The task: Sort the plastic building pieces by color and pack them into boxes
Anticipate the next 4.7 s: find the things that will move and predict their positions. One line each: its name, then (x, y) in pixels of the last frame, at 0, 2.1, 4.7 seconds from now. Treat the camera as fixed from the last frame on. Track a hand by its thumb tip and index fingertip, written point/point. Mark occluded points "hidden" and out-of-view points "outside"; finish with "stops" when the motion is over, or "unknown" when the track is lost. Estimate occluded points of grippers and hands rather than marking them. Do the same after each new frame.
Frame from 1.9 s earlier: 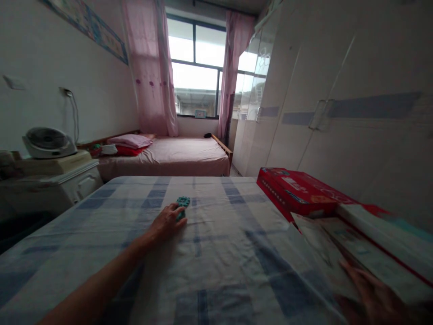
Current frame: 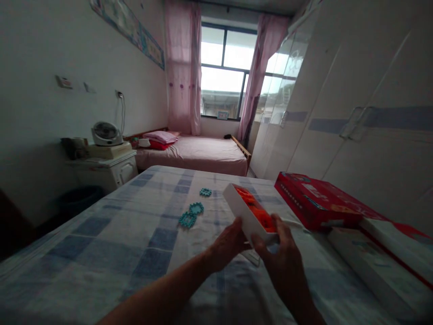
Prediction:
white box lid with product picture and red label: (250, 255) (250, 255) (187, 170)
small white box base: (250, 217) (174, 170) (177, 186)
bunch of orange building pieces: (256, 211) (160, 228) (160, 228)
left hand: (240, 217)/(258, 222) (169, 165)/(172, 167) (184, 165)/(183, 166)
right hand: (256, 232)/(275, 215) (233, 233)/(227, 223) (249, 216)/(251, 212)

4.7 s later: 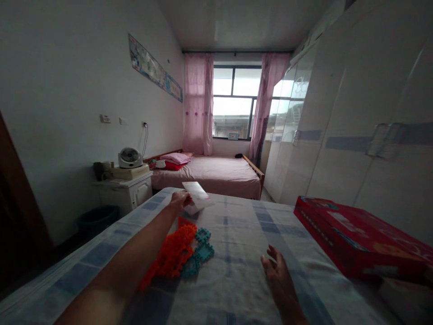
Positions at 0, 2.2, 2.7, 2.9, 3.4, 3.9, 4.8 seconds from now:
white box lid with product picture and red label: (196, 194) (189, 200) stops
white phone box base: hidden outside (212, 268) (210, 255) (165, 229) (175, 226) (166, 201)
white phone box lid: hidden (343, 308) (223, 250) (225, 239) (252, 240) (245, 242) (245, 242)
large bunch of teal building pieces: hidden hidden hidden (213, 249) (171, 226) (192, 240) (196, 255)
left hand: (193, 189)/(193, 190) outside/(248, 324) (207, 254)/(225, 254) (199, 248)/(216, 249) (162, 225)/(170, 225) (180, 220)/(181, 222) (159, 209)/(162, 200)
right hand: (264, 253)/(267, 247) outside/(349, 311) (227, 276)/(233, 256) (236, 262)/(226, 252) (257, 256)/(247, 260) (253, 262)/(244, 266) (252, 265)/(245, 268)

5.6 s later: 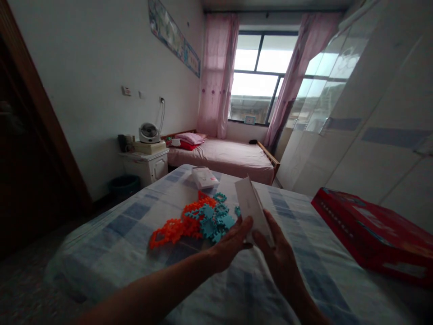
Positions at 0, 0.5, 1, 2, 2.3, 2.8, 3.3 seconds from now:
white phone box base: (250, 211) (236, 177) (232, 181) (232, 181) (232, 181) (233, 181) (221, 174)
white phone box lid: (262, 215) (242, 177) (235, 190) (235, 190) (235, 190) (236, 190) (227, 176)
left hand: (249, 217)/(256, 213) (180, 186)/(184, 192) (187, 192)/(191, 196) (204, 187)/(205, 181) (215, 186)/(219, 184) (236, 183)/(237, 179) (228, 188)/(231, 189)
right hand: (256, 228)/(265, 210) (234, 187)/(239, 175) (220, 195)/(218, 190) (248, 215)/(249, 208) (252, 222)/(250, 213) stops

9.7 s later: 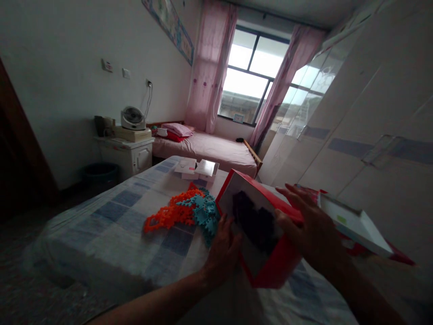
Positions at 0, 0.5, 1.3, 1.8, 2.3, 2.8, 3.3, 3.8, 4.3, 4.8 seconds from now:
red box base with white interior: (260, 230) (231, 201) (269, 192) (272, 187) (272, 187) (272, 187) (272, 187) (272, 187) (274, 187) (273, 168)
large white, teal and red box lid: (352, 224) (352, 224) (352, 224) (352, 224) (357, 220) (279, 159) (239, 171) (242, 179) (239, 182) (239, 182)
bunch of purple building pieces: (254, 222) (219, 205) (219, 213) stops
left hand: (238, 234)/(233, 218) (222, 229)/(214, 209) (230, 247)/(231, 224) (259, 269)/(264, 259) (259, 264)/(261, 255) (259, 262)/(260, 255) (262, 263)/(268, 260) (261, 258)/(267, 255) (255, 261)/(257, 254) (256, 265)/(257, 255)
right hand: (281, 209)/(279, 189) (235, 204)/(229, 192) (282, 194)/(281, 183) unknown

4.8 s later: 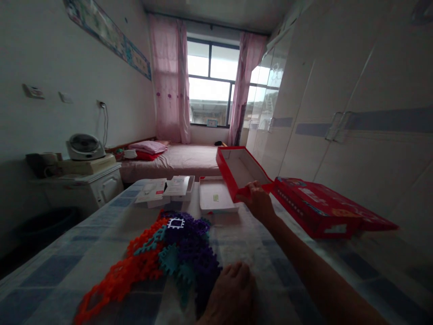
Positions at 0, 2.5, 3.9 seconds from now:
red box base with white interior: (244, 173) (222, 187) (222, 187)
red printed shoebox with hinged lid: (315, 208) (310, 214) (404, 320)
left hand: (255, 301)/(254, 284) (257, 304)/(253, 290) (281, 265)/(291, 267)
right hand: (239, 193)/(245, 191) (307, 214)/(307, 212) (319, 312)/(295, 278)

